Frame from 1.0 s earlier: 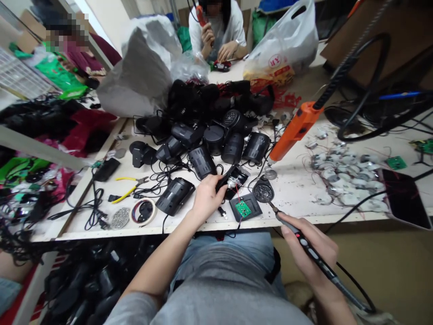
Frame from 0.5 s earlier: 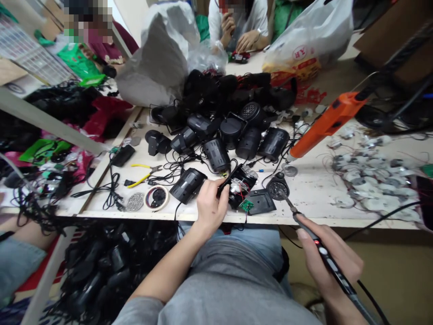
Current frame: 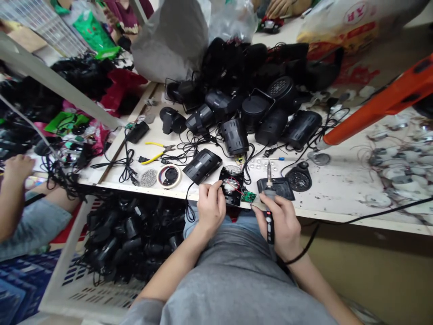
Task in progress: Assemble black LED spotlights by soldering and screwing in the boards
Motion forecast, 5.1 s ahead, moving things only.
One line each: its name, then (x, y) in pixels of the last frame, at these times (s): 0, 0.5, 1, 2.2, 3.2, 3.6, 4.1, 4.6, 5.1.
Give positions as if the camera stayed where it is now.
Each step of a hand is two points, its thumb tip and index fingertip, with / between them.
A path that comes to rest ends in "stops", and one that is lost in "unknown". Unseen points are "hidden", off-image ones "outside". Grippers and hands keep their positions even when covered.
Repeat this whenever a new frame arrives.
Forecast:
soldering iron: (270, 215) (264, 208) (266, 217) (292, 208) (280, 192) (279, 192) (275, 190) (268, 189) (265, 188)
green circuit board: (249, 196) (251, 196) (249, 200) (256, 192) (259, 185) (259, 185) (255, 188) (253, 188) (251, 189)
open black spotlight housing with wires: (231, 188) (233, 183) (232, 183) (239, 181) stops
left hand: (219, 188)/(221, 181) (225, 185)/(225, 181) (227, 186)/(225, 182) (252, 221)/(254, 228) (242, 176)/(246, 177) stops
right hand: (256, 205)/(259, 194) (254, 198)/(253, 186) (252, 203)/(252, 194) (267, 190)/(274, 179) (269, 181)/(266, 172) (269, 181)/(266, 172) (262, 181)/(261, 169) (261, 179)/(256, 167) (255, 176)/(251, 167)

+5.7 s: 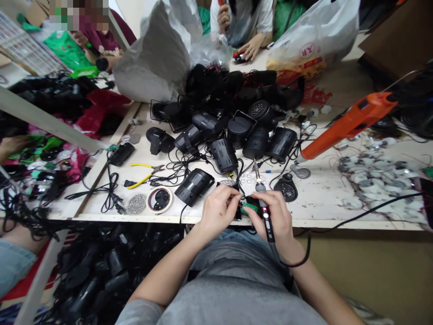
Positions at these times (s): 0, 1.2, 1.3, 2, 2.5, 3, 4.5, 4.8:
soldering iron: (265, 210) (276, 202) (278, 202) (270, 203) (271, 207) (328, 261) (310, 264) (311, 263)
left hand: (239, 195)/(240, 198) (242, 205)/(239, 207) (243, 205)/(240, 208) (240, 208)/(238, 210) (244, 208)/(239, 209) stops
right hand: (249, 205)/(253, 194) (257, 192)/(261, 181) (258, 192)/(262, 181) (254, 194)/(256, 184) (257, 195)/(257, 187) (295, 237)/(289, 223) (280, 242)/(272, 230) (280, 241)/(272, 230)

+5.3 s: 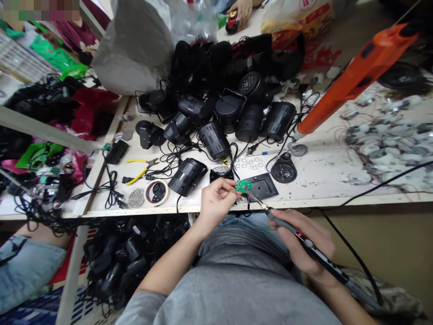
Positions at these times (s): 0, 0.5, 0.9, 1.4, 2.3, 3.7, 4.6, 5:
soldering iron: (310, 246) (316, 243) (276, 204) (264, 199) (258, 198) (312, 169) (272, 159) (272, 159)
open black spotlight housing with wires: (221, 177) (221, 177) (221, 177) (221, 177) (224, 189) stops
left hand: (236, 193)/(233, 193) (235, 192)/(232, 194) (236, 191)/(232, 193) (212, 183)/(211, 184) (225, 202)/(221, 196) (223, 196)/(224, 183) (224, 198)/(227, 188) (144, 199)/(145, 196)
right hand: (281, 225)/(271, 215) (281, 222)/(271, 211) (258, 191)/(253, 182) (254, 183)/(249, 176) (253, 185)/(246, 178) (279, 174)/(295, 174) (218, 192)/(226, 197) (216, 195)/(224, 194)

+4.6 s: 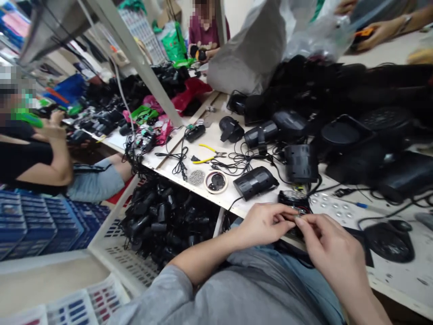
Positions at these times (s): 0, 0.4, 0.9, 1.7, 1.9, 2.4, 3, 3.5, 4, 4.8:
roll of masking tape: (216, 182) (216, 182) (217, 181) (215, 194) (214, 196) (220, 207) (216, 204) (222, 208) (231, 220) (216, 202)
left hand: (297, 225)/(302, 216) (213, 181)/(215, 179) (220, 190)/(220, 192) (209, 213)/(212, 212) (214, 216)/(219, 216) (226, 228)/(226, 215) (223, 223)/(227, 216) (223, 227)/(233, 222) (239, 243)/(243, 232) (227, 216)/(229, 211)
right hand: (304, 217)/(302, 226) (297, 218)/(299, 221) (299, 216)/(299, 210) (217, 204)/(225, 177) (218, 211)/(224, 181) (225, 220)/(224, 199) (230, 214)/(227, 201) (236, 219)/(237, 217) (248, 223)/(247, 227) (251, 215)/(245, 208)

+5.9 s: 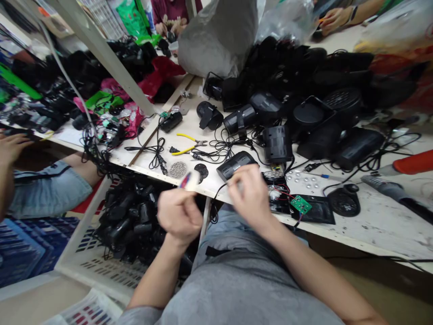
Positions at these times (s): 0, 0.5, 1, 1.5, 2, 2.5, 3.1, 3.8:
roll of masking tape: (189, 183) (192, 172) (197, 168) (198, 173) stops
small strip of masking tape: (233, 183) (274, 192) (290, 207) (308, 213) (299, 211) (296, 203) (285, 199) (283, 195)
left hand: (185, 195)/(193, 194) (205, 180)/(205, 166) (207, 177)/(208, 177) (208, 181)/(209, 180) (269, 207)/(273, 201) (280, 201)/(288, 193) (276, 203)/(287, 191) (279, 194)/(287, 191)
right hand: (237, 180)/(233, 188) (276, 194)/(275, 195) (295, 207)/(295, 209) (311, 210)/(308, 214) (301, 209)/(296, 210) (304, 203)/(297, 204) (292, 198)/(293, 191) (288, 196)/(287, 194)

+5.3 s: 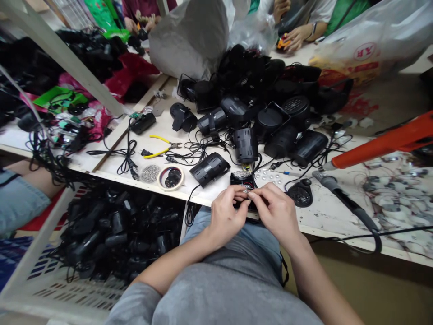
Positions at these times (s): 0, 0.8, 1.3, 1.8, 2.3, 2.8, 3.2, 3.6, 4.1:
small strip of masking tape: (247, 192) (245, 192) (243, 191) (239, 195) (238, 193) (240, 191) (243, 192) stops
left hand: (246, 200)/(246, 190) (244, 200)/(244, 188) (241, 197)/(238, 187) (234, 198)/(241, 194) (232, 196)/(238, 196) (236, 194)/(240, 190) (238, 198)/(245, 194) (238, 201)/(243, 195) (233, 193)/(235, 187)
right hand: (252, 192)/(249, 197) (249, 194)/(250, 199) (250, 201)/(245, 202) (244, 199)/(239, 195) (241, 196)/(236, 195) (244, 195)/(239, 194) (248, 195)/(242, 196) (250, 202)/(242, 200) (241, 200)/(245, 201)

